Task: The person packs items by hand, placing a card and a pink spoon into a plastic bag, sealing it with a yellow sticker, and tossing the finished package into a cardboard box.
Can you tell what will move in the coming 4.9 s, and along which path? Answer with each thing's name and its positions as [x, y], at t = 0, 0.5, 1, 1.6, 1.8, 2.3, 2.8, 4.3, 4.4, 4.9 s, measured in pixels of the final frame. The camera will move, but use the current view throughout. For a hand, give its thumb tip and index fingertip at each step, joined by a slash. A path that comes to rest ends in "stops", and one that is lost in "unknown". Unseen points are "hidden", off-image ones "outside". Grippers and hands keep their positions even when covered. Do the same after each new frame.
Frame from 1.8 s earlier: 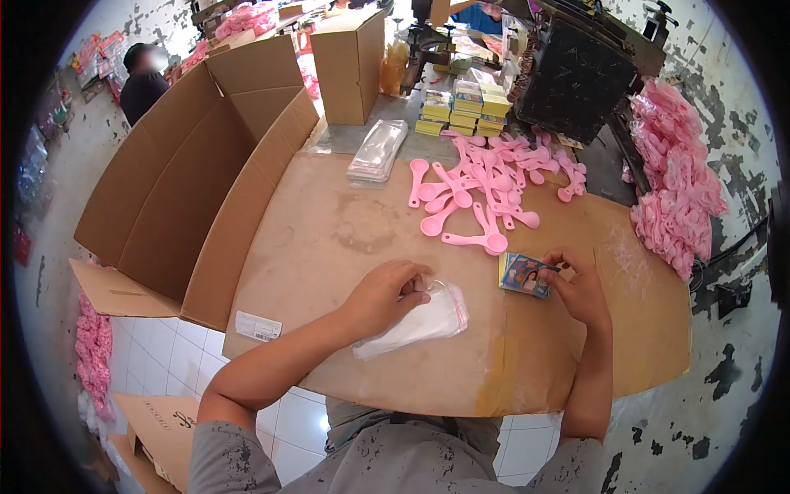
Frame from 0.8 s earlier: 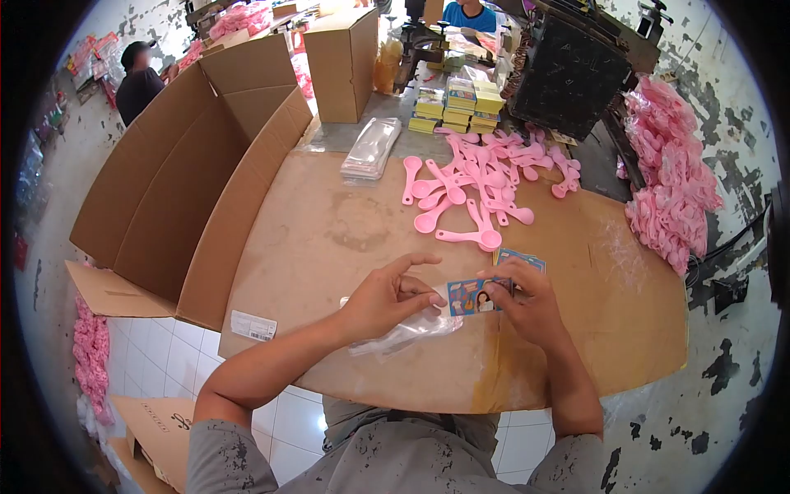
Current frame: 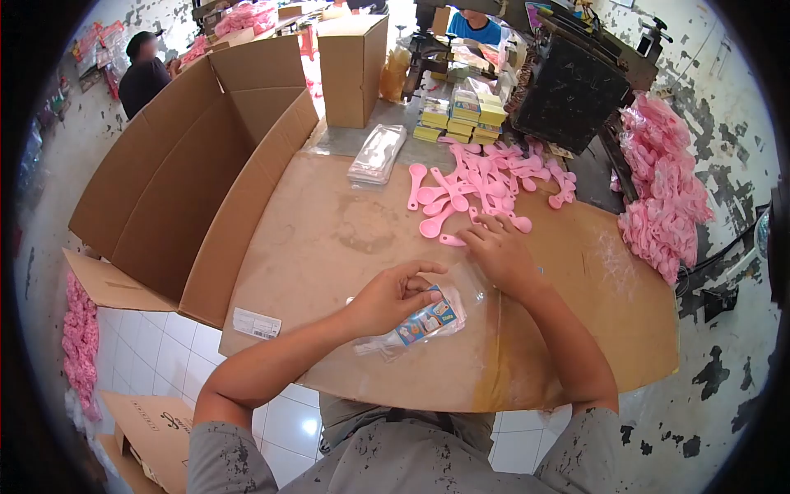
clear plastic bag: [422, 320] [418, 320] [423, 314] [441, 304] [443, 303] [432, 326] [431, 323] [449, 314] [450, 316] [454, 320]
blue picture card with yellow back: [426, 317] [426, 312] [416, 328] [434, 315] [442, 309] [431, 335] [430, 328] [449, 316] [450, 317] [454, 321]
pink plastic spoon: [467, 242] [475, 267] [429, 308] [439, 307] [442, 296] hidden hidden hidden hidden hidden
left hand: [437, 297]/[446, 273] [437, 295]/[447, 276] [436, 283]/[442, 283] [437, 313]/[451, 273] [446, 322]/[465, 276] [437, 309]/[446, 260] [435, 295]/[445, 257] [437, 288]/[446, 278] [436, 291]/[446, 280] [436, 296]/[450, 287]
right hand: [474, 247]/[465, 234] [479, 251]/[487, 219] [465, 279]/[460, 253] [471, 281]/[473, 273] [471, 277]/[474, 264] [457, 281]/[459, 267] [579, 259]/[579, 259] [471, 292]/[466, 282] [472, 294]/[468, 284] [481, 298]/[474, 292]

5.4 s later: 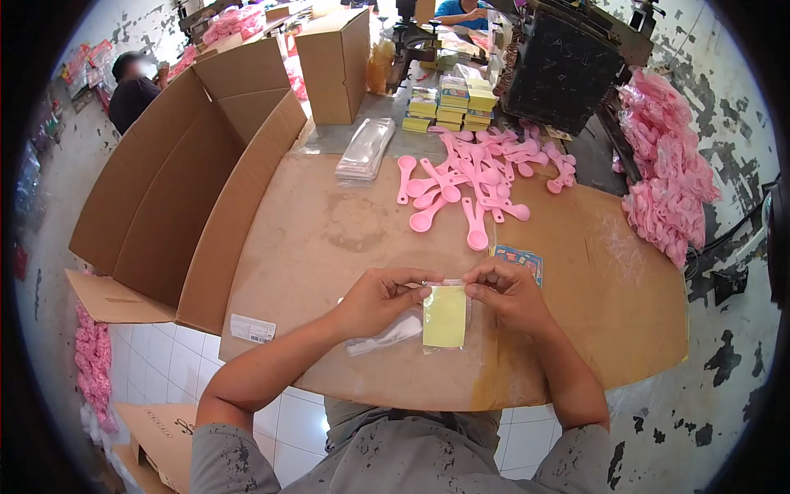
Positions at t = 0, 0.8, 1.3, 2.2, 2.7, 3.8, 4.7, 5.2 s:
clear plastic bag: [444, 316] [297, 132] hidden hidden hidden hidden hidden hidden
blue picture card with yellow back: [444, 316] [293, 137] hidden hidden hidden hidden hidden hidden
clear plastic bag: hidden [399, 317] [404, 319] [411, 309] [413, 323] [409, 316] [408, 322] [443, 319]
blue picture card with yellow back: [521, 266] [521, 266] [520, 267] [478, 278] [452, 305] [415, 311] [410, 323] [414, 328]
pink plastic spoon: [478, 228] [478, 228] [478, 228] [478, 228] [478, 228] [468, 251] [400, 330] [451, 315]
left hand: [429, 294]/[441, 280] [310, 194]/[318, 175] [419, 305]/[420, 287] [425, 293]/[425, 265] [432, 312]/[439, 271] [427, 292]/[435, 266] [425, 283]/[435, 280] [424, 308]/[437, 267]
right hand: [470, 290]/[465, 276] [507, 271]/[500, 257] [533, 265]/[534, 248] [492, 277]/[488, 259] [466, 293]/[463, 269] [470, 244]/[471, 211] [456, 276]/[449, 257] [484, 283]/[477, 271]

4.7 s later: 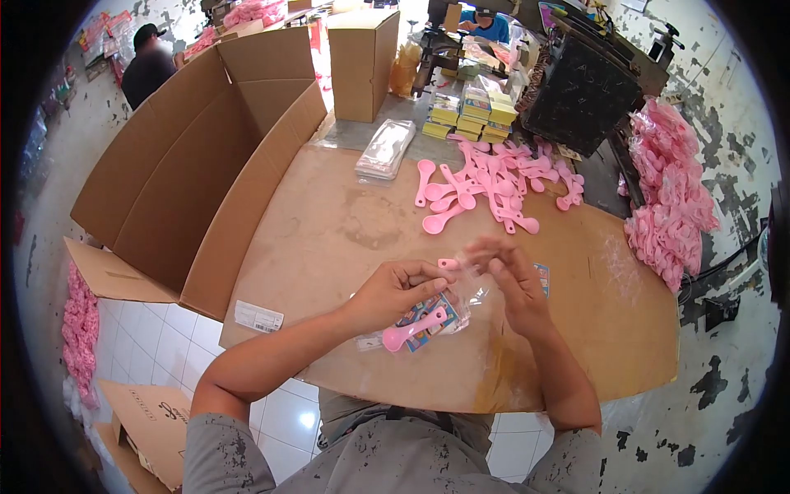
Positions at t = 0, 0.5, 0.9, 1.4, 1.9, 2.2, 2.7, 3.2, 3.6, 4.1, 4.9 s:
clear plastic bag: [425, 321] [477, 316] [460, 304] [446, 327] [443, 326] [444, 323] [452, 317] [455, 314] [459, 312] [460, 312] [236, 110]
blue picture card with yellow back: [426, 322] [432, 327] [437, 331] [445, 337] [443, 331] [444, 326] [452, 320] [455, 314] [459, 313] [460, 311] [236, 111]
pink plastic spoon: [415, 329] [477, 315] [458, 298] hidden hidden hidden [447, 345] [450, 340] [454, 342] [456, 342] hidden
left hand: [444, 284]/[452, 282] [444, 308]/[460, 269] [456, 310]/[466, 270] [445, 303]/[457, 265] [445, 299]/[461, 265] [442, 286]/[455, 255] [446, 287]/[456, 267] [444, 291]/[453, 284] [439, 285]/[452, 281] [444, 293]/[454, 280] [395, 222]/[395, 206]
right hand: [475, 279]/[470, 261] [512, 286]/[510, 274] [481, 289]/[481, 276] [471, 278]/[471, 262] [543, 267]/[548, 265] [635, 271]/[638, 254] [472, 308]/[467, 278] [477, 294]/[473, 286] [488, 292]/[480, 285] [483, 289]/[478, 274] [537, 276]/[540, 259]

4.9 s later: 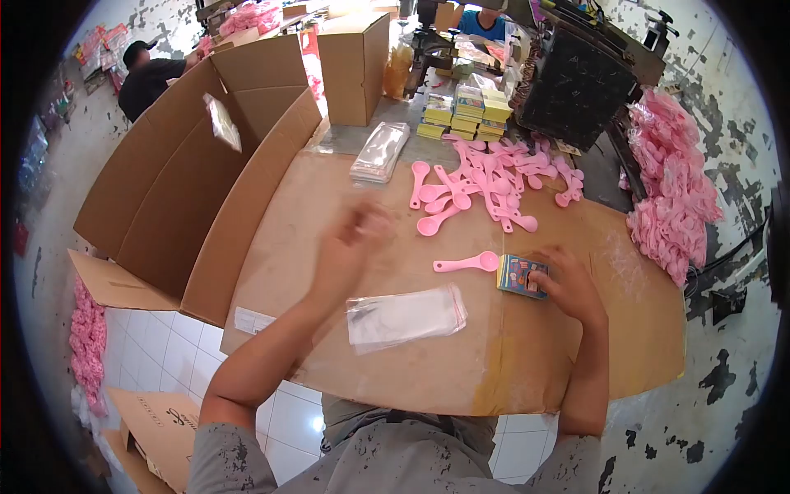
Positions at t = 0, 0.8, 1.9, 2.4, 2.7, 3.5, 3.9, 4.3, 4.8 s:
clear plastic bag: [406, 317] [408, 321] [408, 319] [419, 308] [414, 319] [415, 322] [417, 320] [413, 321] [406, 314]
blue picture card with yellow back: [526, 275] [464, 309] [452, 316] [490, 274] [482, 283] [475, 303] [453, 298] [419, 316] [416, 306]
pink plastic spoon: [467, 263] [467, 263] [467, 263] [467, 263] [467, 263] [467, 263] [467, 263] [467, 263] [462, 243]
left hand: [384, 226]/[385, 210] [429, 299]/[431, 287] [428, 283]/[432, 278] [433, 292]/[439, 275] [438, 309]/[447, 278] [438, 308]/[446, 274] [439, 306]/[448, 273] [433, 299]/[441, 276] [432, 285]/[439, 263]
right hand: [535, 276]/[538, 257] [475, 306]/[473, 291] [464, 312]/[458, 299] [498, 277]/[501, 259] [494, 282]/[496, 267] [486, 298]/[482, 283] [476, 291]/[476, 275] [465, 305]/[459, 287] [472, 253]/[468, 243]

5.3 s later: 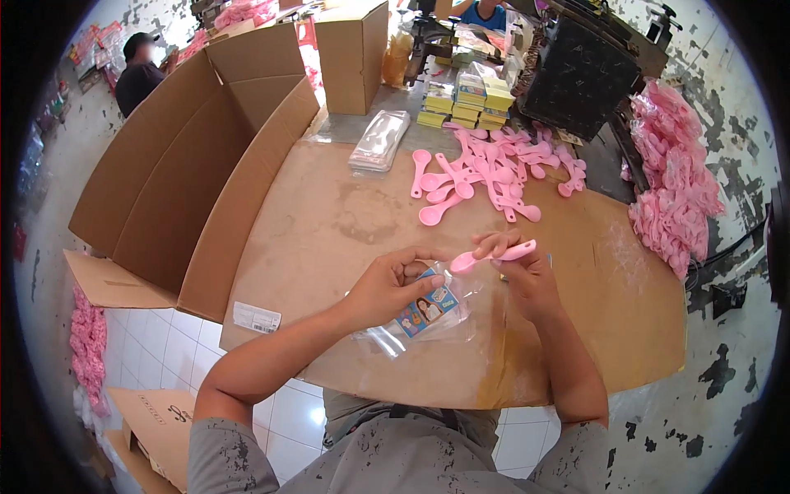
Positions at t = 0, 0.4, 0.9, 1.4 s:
blue picture card with yellow back: [425, 308] [424, 318] [424, 321] [410, 333]
pink plastic spoon: [494, 256] [492, 261] [487, 273] [461, 284]
left hand: [441, 281]/[449, 259] [441, 291]/[453, 276] [443, 294]/[455, 284] [443, 292]/[452, 291]
right hand: [493, 263]/[495, 256] [492, 269]/[500, 266] [487, 282]/[497, 277] [474, 284]/[460, 263]

